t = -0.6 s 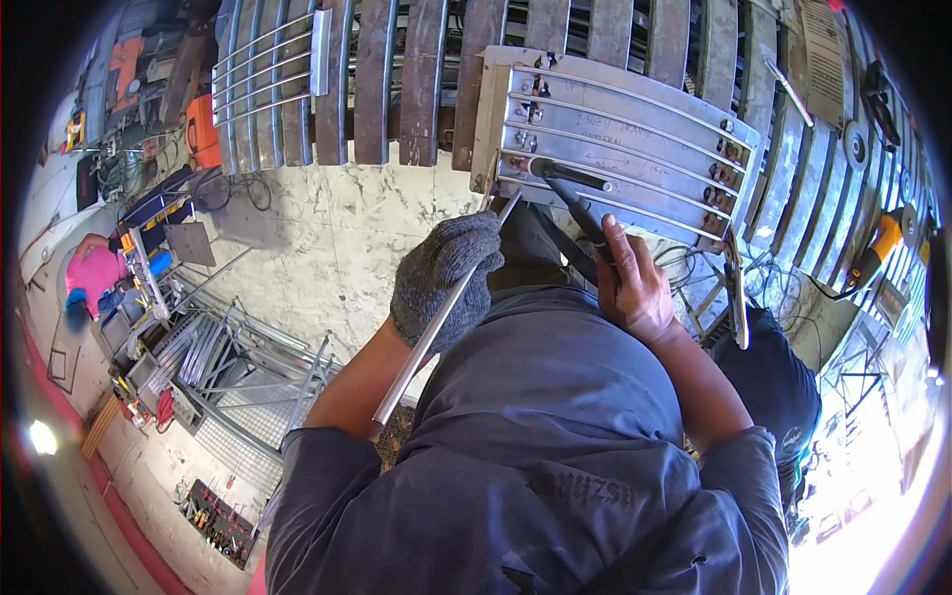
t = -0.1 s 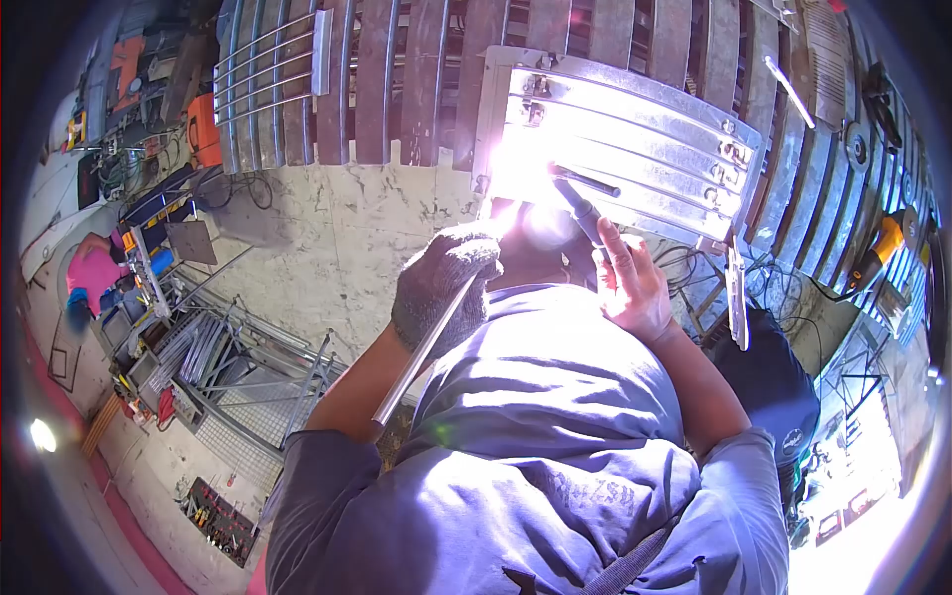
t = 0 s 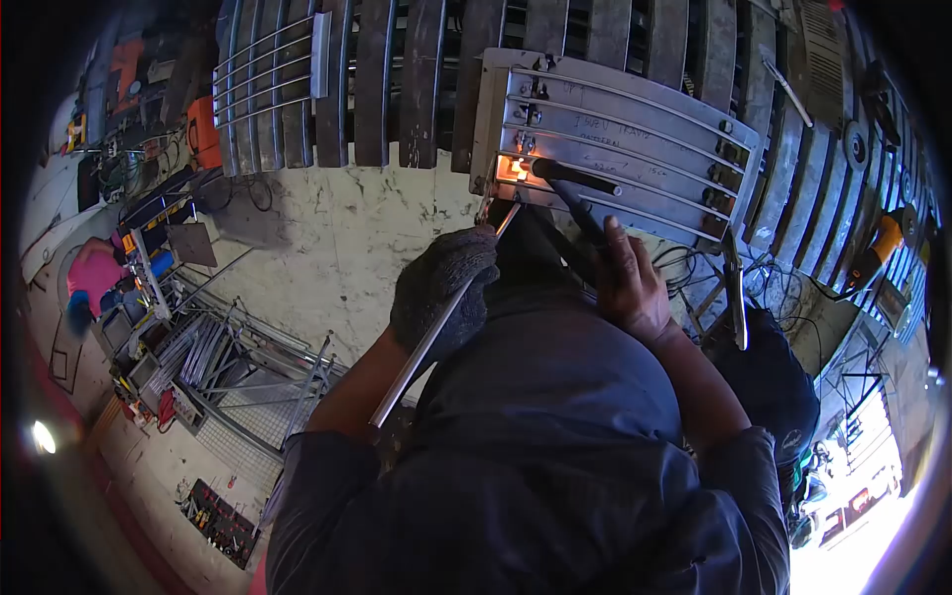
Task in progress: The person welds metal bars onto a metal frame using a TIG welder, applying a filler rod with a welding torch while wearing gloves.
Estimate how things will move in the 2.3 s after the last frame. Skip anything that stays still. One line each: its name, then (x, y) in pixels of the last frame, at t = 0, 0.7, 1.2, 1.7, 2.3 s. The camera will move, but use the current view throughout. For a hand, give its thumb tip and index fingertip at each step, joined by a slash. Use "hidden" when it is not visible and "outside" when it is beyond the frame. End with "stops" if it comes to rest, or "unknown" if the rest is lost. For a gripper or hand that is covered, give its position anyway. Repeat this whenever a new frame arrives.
shiny steel rod: (442, 315) (437, 320) (435, 321) (433, 324) (410, 313)
left hand: (486, 269)/(492, 252) (476, 272)/(488, 256) (478, 272)/(486, 254) (476, 277)/(481, 261) (466, 256)/(462, 246)
right hand: (602, 264)/(611, 216) (601, 262)/(612, 215) (598, 261)/(602, 217) (603, 263)/(621, 218) (610, 271)/(639, 224)

